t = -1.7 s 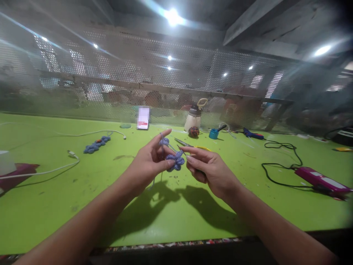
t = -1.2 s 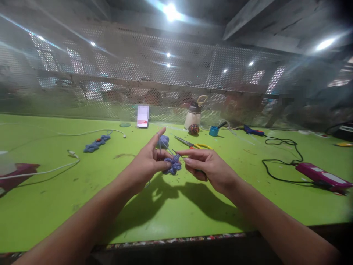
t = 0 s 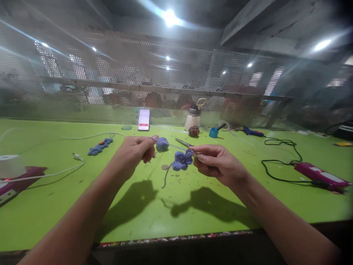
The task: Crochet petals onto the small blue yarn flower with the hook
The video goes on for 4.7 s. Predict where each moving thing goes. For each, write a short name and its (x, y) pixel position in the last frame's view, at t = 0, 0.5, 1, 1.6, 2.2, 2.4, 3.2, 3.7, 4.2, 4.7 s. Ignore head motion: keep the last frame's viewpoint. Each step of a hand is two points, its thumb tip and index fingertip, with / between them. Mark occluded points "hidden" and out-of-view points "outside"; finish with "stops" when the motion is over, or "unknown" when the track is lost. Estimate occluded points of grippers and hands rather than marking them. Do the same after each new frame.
small blue crocheted flower: (183, 160) (182, 159) (172, 162) (171, 161) (173, 163) (173, 166) (178, 157) (173, 160) (173, 165) (173, 166)
crochet hook with green handle: (195, 153) (193, 151) (183, 158) (183, 158) (184, 157) (183, 159) (188, 155) (186, 158) (190, 161) (190, 160)
left hand: (159, 139)/(153, 158) (143, 144)/(154, 136) (167, 151)/(168, 149) (172, 157)/(176, 142) (176, 165)/(178, 148) (176, 166)/(179, 144) (179, 158)/(170, 153) (174, 158)/(174, 141) (174, 162)/(176, 143) (173, 162)/(174, 144)
right hand: (198, 159)/(191, 151) (197, 159)/(190, 151) (186, 163)/(177, 156) (183, 165)/(173, 157) (182, 159)/(175, 152) (181, 161)/(174, 155) (186, 154)/(180, 144) (187, 162)/(177, 156) (192, 166)/(180, 165) (191, 163)/(179, 160)

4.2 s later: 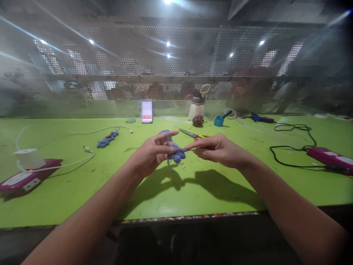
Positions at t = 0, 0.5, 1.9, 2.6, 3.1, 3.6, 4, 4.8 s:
small blue crocheted flower: (177, 154) (177, 155) (180, 152) (178, 157) (179, 150) (179, 146) (177, 146) (178, 152)
crochet hook with green handle: (193, 149) (193, 148) (192, 145) (194, 153) (192, 148) (189, 150) (188, 144) (191, 146)
left hand: (178, 150)/(179, 133) (177, 151)/(177, 134) (179, 152)/(177, 129) (182, 153)/(180, 135) (183, 150)/(181, 129) (184, 144)/(171, 124) (180, 143)/(172, 122) (180, 148)/(184, 139)
right hand: (195, 154)/(184, 153) (195, 151)/(183, 149) (196, 150)/(185, 145) (196, 154)/(184, 156) (193, 152)/(182, 150) (184, 147)/(182, 145) (195, 148)/(182, 142) (190, 150)/(180, 146)

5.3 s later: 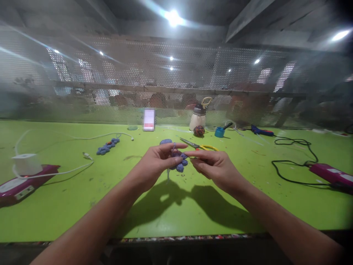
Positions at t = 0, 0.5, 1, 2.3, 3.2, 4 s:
small blue crocheted flower: (180, 162) (179, 164) (178, 165) (181, 168) (191, 165) (184, 170)
crochet hook with green handle: (191, 157) (190, 158) (189, 159) (188, 162) (206, 163) (199, 166)
left hand: (185, 158)/(188, 147) (184, 167)/(187, 147) (182, 169)/(187, 150) (185, 170)/(179, 142) (155, 138)/(155, 146) (163, 140)/(162, 163)
right hand: (191, 162)/(182, 156) (190, 163)/(183, 157) (189, 164)/(179, 157) (188, 164)/(179, 157) (209, 168)/(202, 161) (200, 171)/(194, 166)

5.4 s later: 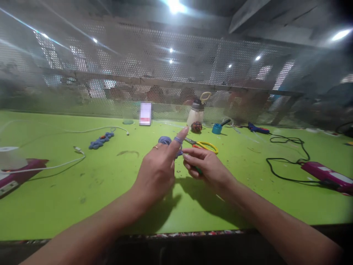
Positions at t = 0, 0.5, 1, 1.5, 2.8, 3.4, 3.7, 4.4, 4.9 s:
small blue crocheted flower: (179, 152) (178, 156) (175, 155) (173, 153) (180, 159) (179, 156) (181, 158) (180, 161) (184, 161)
crochet hook with green handle: (189, 163) (191, 151) (197, 151) (196, 152) (191, 152) (191, 152) (191, 153) (190, 155) (193, 154)
left hand: (172, 159)/(182, 129) (181, 154)/(169, 127) (180, 154)/(167, 123) (179, 152)/(169, 123) (185, 159)/(178, 136) (183, 156)/(175, 134) (186, 159)/(175, 132) (182, 156)/(177, 140) (187, 160)/(176, 134)
right hand: (181, 156)/(178, 153) (190, 155)/(184, 147) (195, 153)/(188, 152) (195, 154)/(188, 154) (190, 155)/(182, 146) (190, 154)/(183, 146) (189, 154)/(182, 147) (184, 158)/(185, 160) (192, 153)/(184, 149)

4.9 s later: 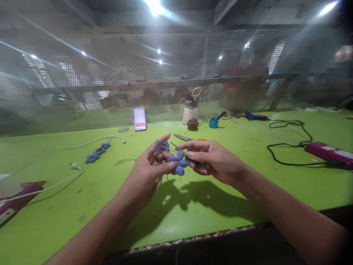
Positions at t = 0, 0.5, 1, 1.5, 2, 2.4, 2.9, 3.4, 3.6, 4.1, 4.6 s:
small blue crocheted flower: (178, 163) (178, 164) (176, 161) (175, 161) (170, 159) (168, 157) (166, 156) (172, 160) (172, 160) (171, 159) (173, 156)
left hand: (180, 162)/(168, 136) (180, 164)/(169, 138) (178, 162)/(168, 141) (178, 160)/(166, 139) (173, 156)/(160, 137) (172, 153)/(160, 136) (169, 155)/(159, 135) (175, 156)/(150, 132) (176, 157)/(151, 133) (174, 156)/(150, 131) (165, 150)/(158, 135)

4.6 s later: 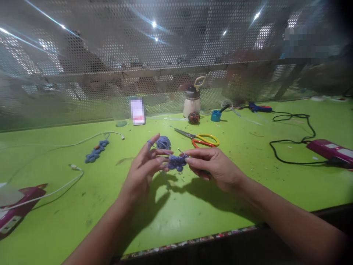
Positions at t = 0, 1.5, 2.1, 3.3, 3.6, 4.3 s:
small blue crocheted flower: (177, 162) (175, 174) (177, 167) (176, 170) (175, 169) (176, 173)
crochet hook with green handle: (189, 157) (182, 168) (186, 162) stops
left hand: (168, 157)/(159, 136) (178, 174)/(164, 136) (181, 166)/(154, 133) (179, 168)/(163, 140) (175, 168)/(164, 143) (177, 171)/(167, 144)
right hand: (185, 161)/(177, 156) (179, 172)/(172, 164) (182, 162)/(176, 153) (183, 163)/(176, 154) (185, 163)/(176, 155) (186, 165)/(175, 157)

